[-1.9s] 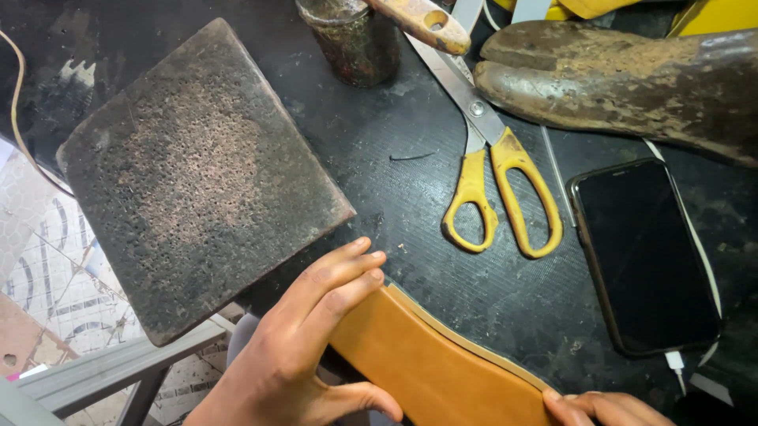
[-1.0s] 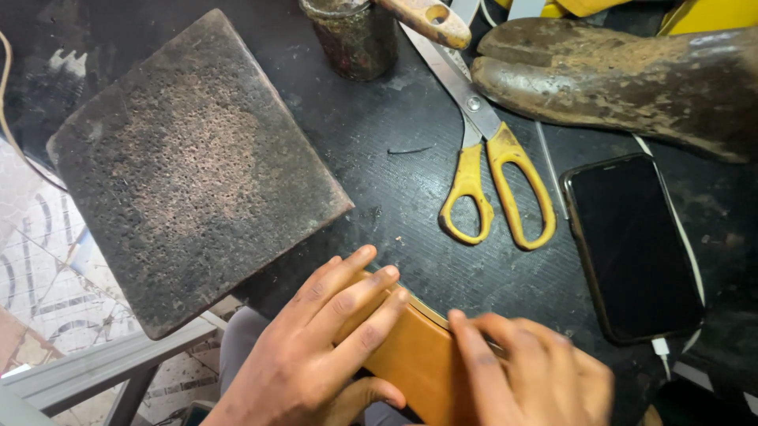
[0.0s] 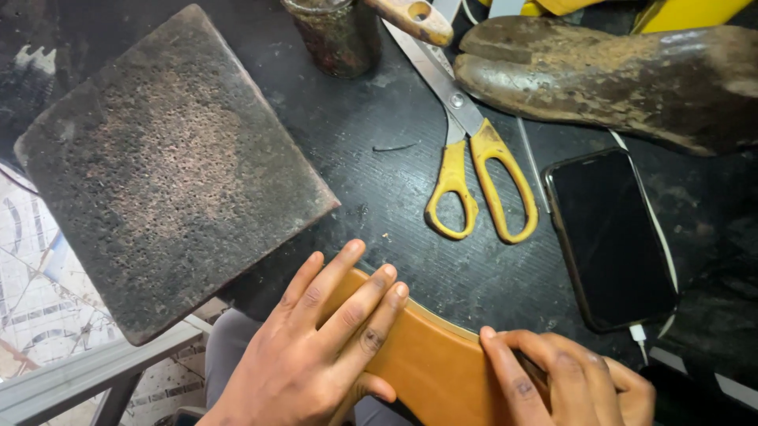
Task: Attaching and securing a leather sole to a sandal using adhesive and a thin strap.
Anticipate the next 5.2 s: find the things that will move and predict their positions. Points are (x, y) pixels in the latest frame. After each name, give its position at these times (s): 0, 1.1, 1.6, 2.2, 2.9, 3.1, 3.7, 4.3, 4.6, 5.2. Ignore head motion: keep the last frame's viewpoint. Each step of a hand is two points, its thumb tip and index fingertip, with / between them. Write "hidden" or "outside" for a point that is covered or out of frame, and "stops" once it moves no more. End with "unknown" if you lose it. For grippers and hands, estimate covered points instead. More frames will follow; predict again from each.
thin tan leather strap: (471, 335) (468, 336) (504, 345) (506, 349) (505, 341) (507, 343) (514, 352) (511, 344) (501, 342) (495, 352)
left hand: (397, 396)/(399, 291) (440, 410)/(446, 317) (441, 413)/(446, 317) (444, 421)/(485, 350) (449, 411)/(478, 339) (446, 421)/(473, 341) (451, 382)/(473, 342) outside/(474, 326) (402, 408)/(403, 287) (372, 382)/(381, 267)
right hand: (501, 365)/(493, 330) (493, 371)/(489, 322) (503, 400)/(528, 337) (510, 388)/(532, 354) (515, 390)/(521, 350) (529, 391)/(529, 346) (530, 379)/(533, 360) outside/(533, 351) outside/(526, 357) (531, 395)/(521, 363)

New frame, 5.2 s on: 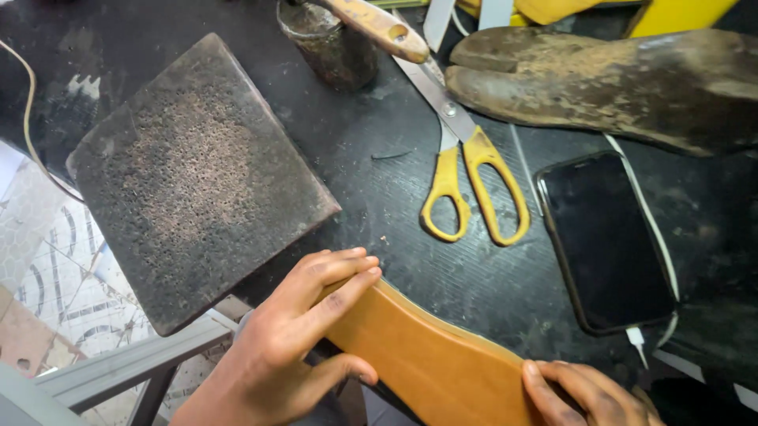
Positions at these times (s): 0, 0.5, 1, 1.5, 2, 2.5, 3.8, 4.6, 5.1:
tan leather sandal sole with black base: (424, 360) (426, 351) (430, 347) (437, 351) (422, 344) (422, 347) (415, 340) (414, 354) (438, 388)
thin tan leather strap: (505, 351) (514, 351) (520, 347) (507, 339) (453, 314) (448, 315) (449, 318) (461, 333) (545, 396)
left hand: (373, 378)/(377, 267) (378, 370)/(366, 260) (387, 358)/(335, 229) (388, 366)/(395, 289) (424, 407)/(419, 308) (424, 406)/(420, 309) (415, 397)/(430, 307) (419, 406)/(441, 321) (428, 422)/(450, 345)
right hand: (542, 395)/(531, 362) (540, 388)/(534, 368) (547, 357)/(563, 366) (531, 368)/(529, 348) (450, 381)/(475, 315) (446, 381)/(471, 312) (441, 401)/(467, 314) outside/(482, 332) outside/(572, 413)

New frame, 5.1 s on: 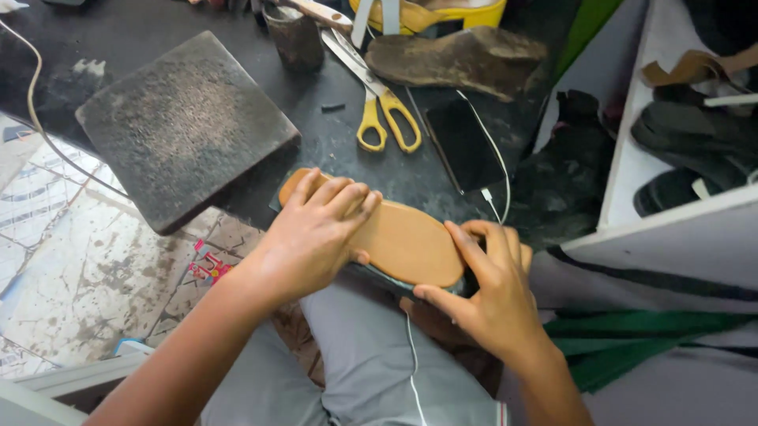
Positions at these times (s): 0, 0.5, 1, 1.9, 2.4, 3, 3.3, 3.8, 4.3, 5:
thin tan leather strap: (436, 219) (433, 224) (457, 257) (460, 279) (457, 286) (459, 268) (468, 272) (465, 273) (465, 278) (465, 283)
left hand: (368, 264)/(378, 197) (374, 262)/(411, 226) (415, 302)/(413, 233) (417, 298)/(418, 236) (416, 300)/(434, 238) (405, 304)/(406, 247) (298, 205)/(263, 173) (303, 212)/(279, 178) (344, 246)/(359, 190) (434, 309)/(462, 261)
right hand: (421, 296)/(452, 226) (416, 295)/(443, 226) (471, 268)/(467, 289) (466, 283)/(456, 300) (460, 282)/(448, 298) (455, 274)/(444, 296) (464, 271)/(453, 293) (462, 272)/(452, 295) (461, 277)/(449, 299) (473, 295)/(456, 315)

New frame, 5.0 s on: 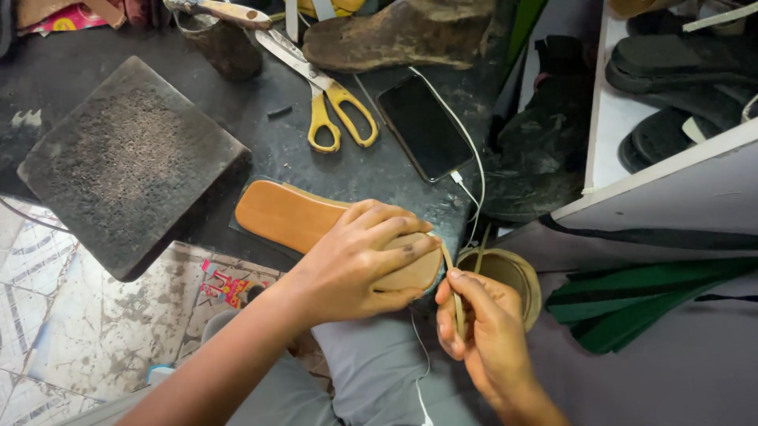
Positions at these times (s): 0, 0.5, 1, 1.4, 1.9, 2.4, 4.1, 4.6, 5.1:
tan leather sandal sole with black base: (339, 235) (340, 229) (346, 232) (351, 235) (363, 243) (364, 256) (293, 230) (262, 205) (290, 213)
thin tan leather strap: (449, 263) (450, 269) (448, 284) (438, 303) (436, 312) (424, 317) hidden hidden hidden
left hand: (414, 298)/(434, 243) (421, 296)/(439, 239) (427, 295)/(441, 240) (429, 293)/(446, 241) (438, 301)/(458, 248) (443, 294)/(468, 263) (225, 213)/(200, 190) (226, 213)/(201, 183) (224, 205)/(206, 175)
right hand: (460, 273)/(444, 297) (455, 278)/(441, 297) (451, 290)/(432, 308) (446, 290)/(421, 306) (449, 296)/(421, 305) (437, 300)/(410, 313) unknown

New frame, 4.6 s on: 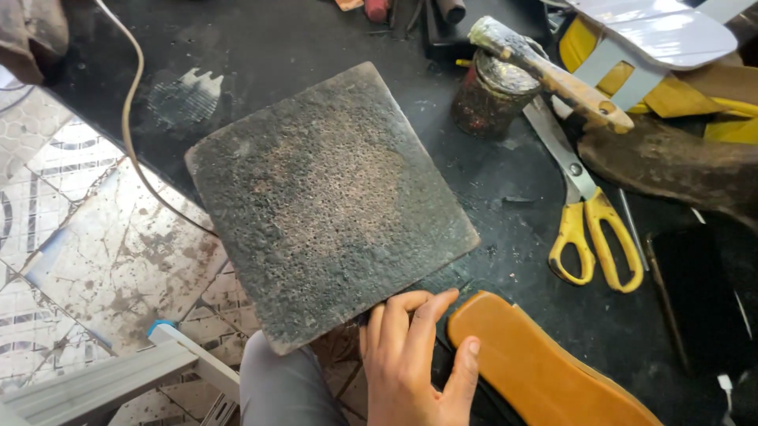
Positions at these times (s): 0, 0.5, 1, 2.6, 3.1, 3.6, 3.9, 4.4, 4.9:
tan leather sandal sole with black base: (559, 388) (586, 409) outside (573, 405) (574, 409) (551, 373) (581, 401) outside outside
thin tan leather strap: hidden hidden outside hidden hidden (605, 362) (632, 382) outside outside
left hand: (474, 349)/(450, 295) (478, 341)/(468, 296) (489, 365)/(482, 323) (486, 371)/(465, 314) (488, 381)/(468, 322) (501, 376)/(479, 327) (500, 385)/(533, 357) outside outside

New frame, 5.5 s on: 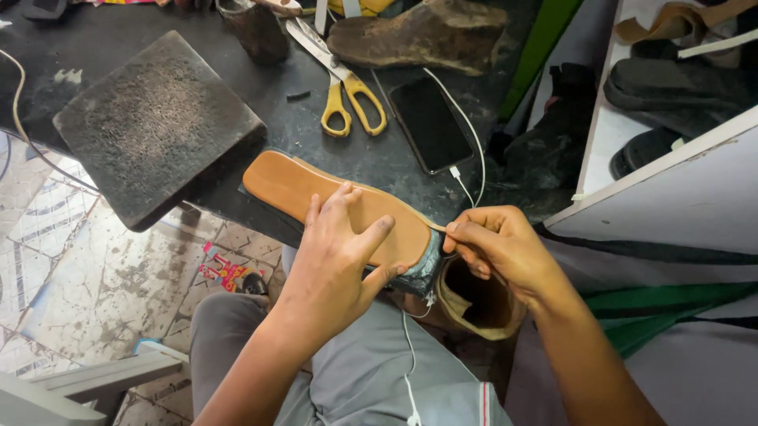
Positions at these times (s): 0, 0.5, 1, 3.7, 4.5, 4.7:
tan leather sandal sole with black base: (339, 211) (342, 208) (338, 215) (348, 223) (344, 192) (344, 188)
thin tan leather strap: (438, 227) (438, 231) (440, 256) hidden (464, 283) (453, 245)
left hand: (399, 271)/(387, 219) (397, 273)/(389, 221) (399, 271)/(388, 225) (398, 243)/(399, 235) (399, 255)/(390, 206) (406, 256)/(397, 201)
right hand: (451, 226)/(452, 250) (448, 234)/(444, 256) (444, 256)/(430, 275) unknown

